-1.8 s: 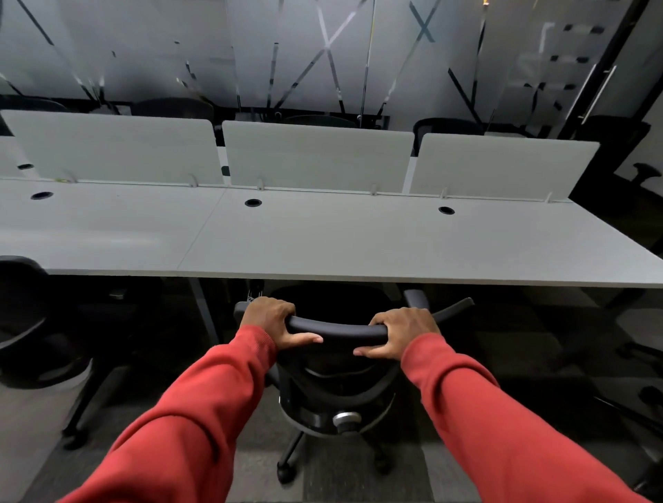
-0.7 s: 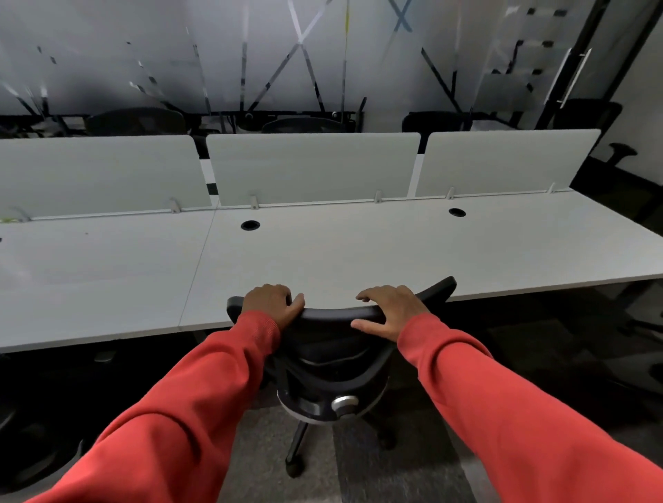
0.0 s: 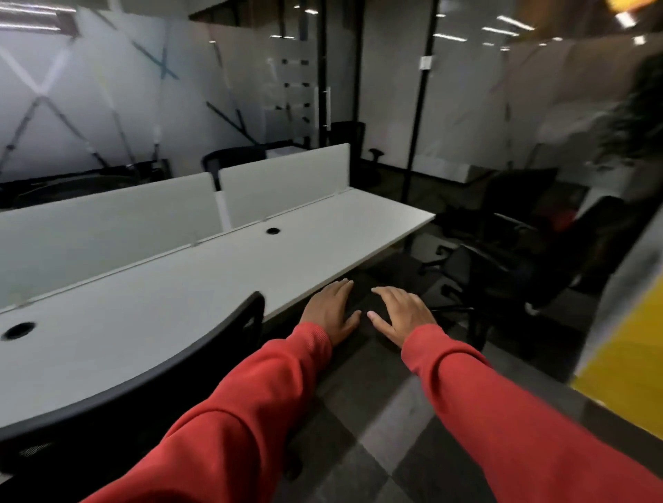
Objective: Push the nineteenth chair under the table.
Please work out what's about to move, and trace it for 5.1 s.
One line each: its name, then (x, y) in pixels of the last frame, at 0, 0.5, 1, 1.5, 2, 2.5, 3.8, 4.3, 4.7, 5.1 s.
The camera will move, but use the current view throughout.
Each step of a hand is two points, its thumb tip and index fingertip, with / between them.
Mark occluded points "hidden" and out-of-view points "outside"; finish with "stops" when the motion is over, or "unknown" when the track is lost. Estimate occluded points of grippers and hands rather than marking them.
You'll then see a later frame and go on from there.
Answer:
black mesh-back office chair: (528, 272) (528, 272) (528, 272) (528, 272) (528, 272) (528, 272) (528, 258) (533, 281) (537, 289) (540, 292)
left hand: (366, 311)/(357, 278) (604, 356)/(599, 315) outside (649, 292)/(644, 265) (636, 274)/(631, 253) (643, 240)/(634, 226) (612, 237)/(598, 234) (606, 250)/(578, 244) (604, 260)/(579, 253) (594, 267)/(571, 257)
right hand: (377, 312)/(383, 294) (623, 354)/(634, 334) outside (656, 288)/outside (639, 268)/(645, 259) (650, 242)/(652, 233) (640, 239)/(619, 223) (622, 253)/(609, 244) (626, 259)/(617, 255) (619, 269)/(613, 265)

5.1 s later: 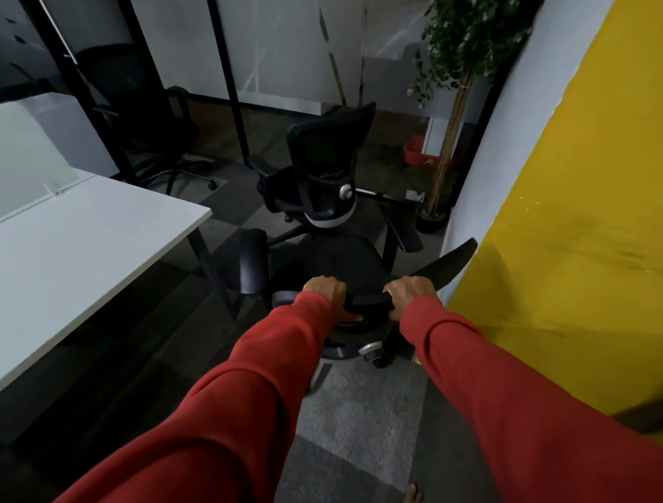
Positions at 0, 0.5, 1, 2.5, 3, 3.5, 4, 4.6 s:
black mesh-back office chair: (350, 296) (360, 314) (383, 356) outside outside outside outside outside
left hand: (359, 317)/(336, 297) (349, 352)/(331, 321) (395, 447)/(367, 411) outside unknown
right hand: (395, 306)/(391, 296) (392, 347)/(394, 333) (449, 432)/(447, 416) outside unknown

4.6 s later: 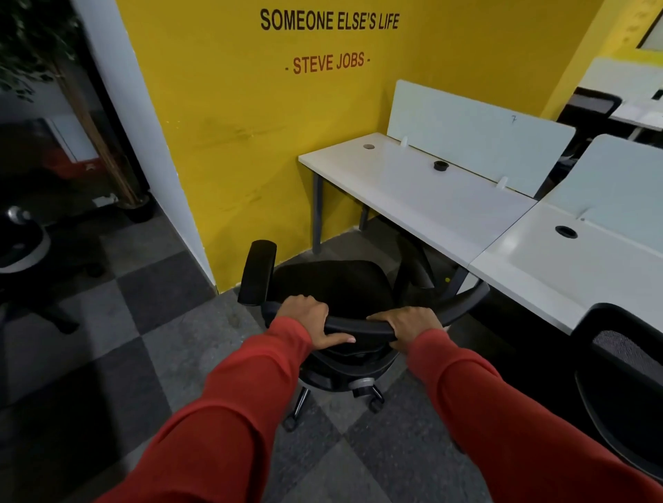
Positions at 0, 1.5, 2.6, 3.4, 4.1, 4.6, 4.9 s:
black mesh-back office chair: (347, 322) (312, 147) (265, 109) (230, 104) (230, 104) hidden hidden
left hand: (353, 340)/(314, 324) (322, 216)/(310, 199) (295, 166)/(297, 163) (287, 163)/(292, 153) (168, 149)/(161, 150) (43, 171)/(26, 164) outside
right hand: (391, 337)/(368, 314) (348, 224)/(344, 210) (314, 186)/(319, 177) (298, 161)/(307, 158) (180, 149)/(181, 144) (54, 161)/(51, 155) outside

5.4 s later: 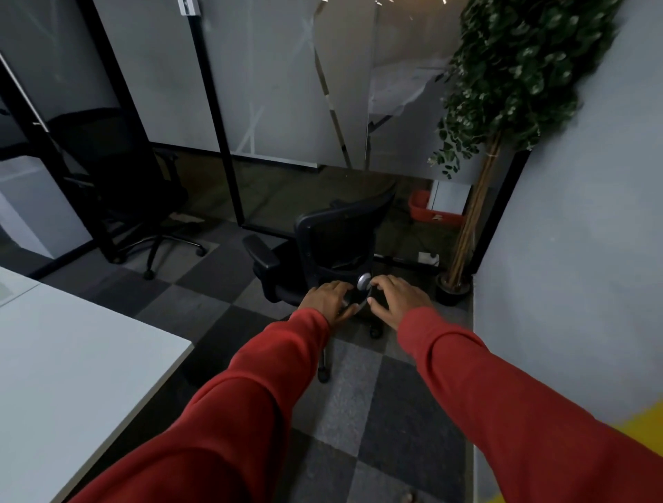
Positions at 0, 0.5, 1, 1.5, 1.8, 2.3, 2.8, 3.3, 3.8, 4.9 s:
black mesh-back office chair: (329, 259) (329, 259) (329, 259) (335, 254) (335, 258) (341, 274) (345, 310) (352, 344) (367, 400) outside
left hand: (356, 305)/(349, 284) (363, 240)/(356, 224) (352, 222)/(343, 201) (350, 219)/(341, 214) (348, 225)/(340, 219) (349, 248)/(337, 240) (356, 289)/(334, 281) (361, 342)/(337, 328) (416, 428)/(363, 416) outside
right hand: (369, 297)/(373, 281) (369, 239)/(369, 229) (367, 211)/(363, 195) (371, 213)/(364, 207) (371, 214)/(367, 211) (377, 240)/(371, 232) (381, 283)/(375, 271) (396, 332)/(381, 314) (431, 407)/(407, 382) outside

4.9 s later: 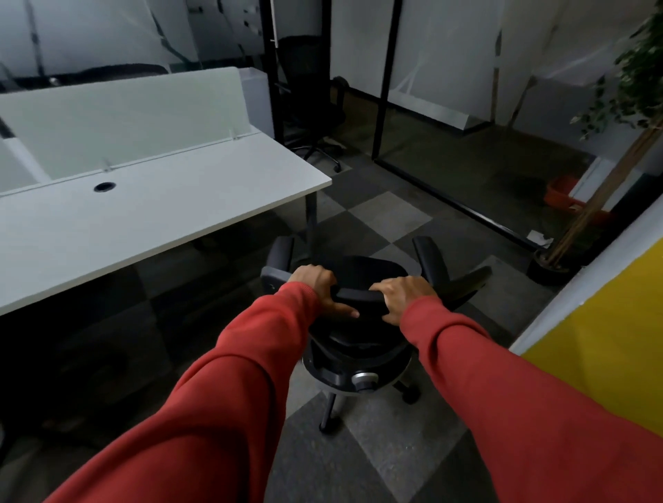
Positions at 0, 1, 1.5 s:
black mesh-back office chair: (357, 322) (274, 355) (242, 335)
left hand: (354, 317)/(321, 299) (272, 357)/(225, 353) (248, 334)/(205, 331)
right hand: (380, 314)/(368, 291) (313, 334)/(291, 311) (290, 309)/(268, 288)

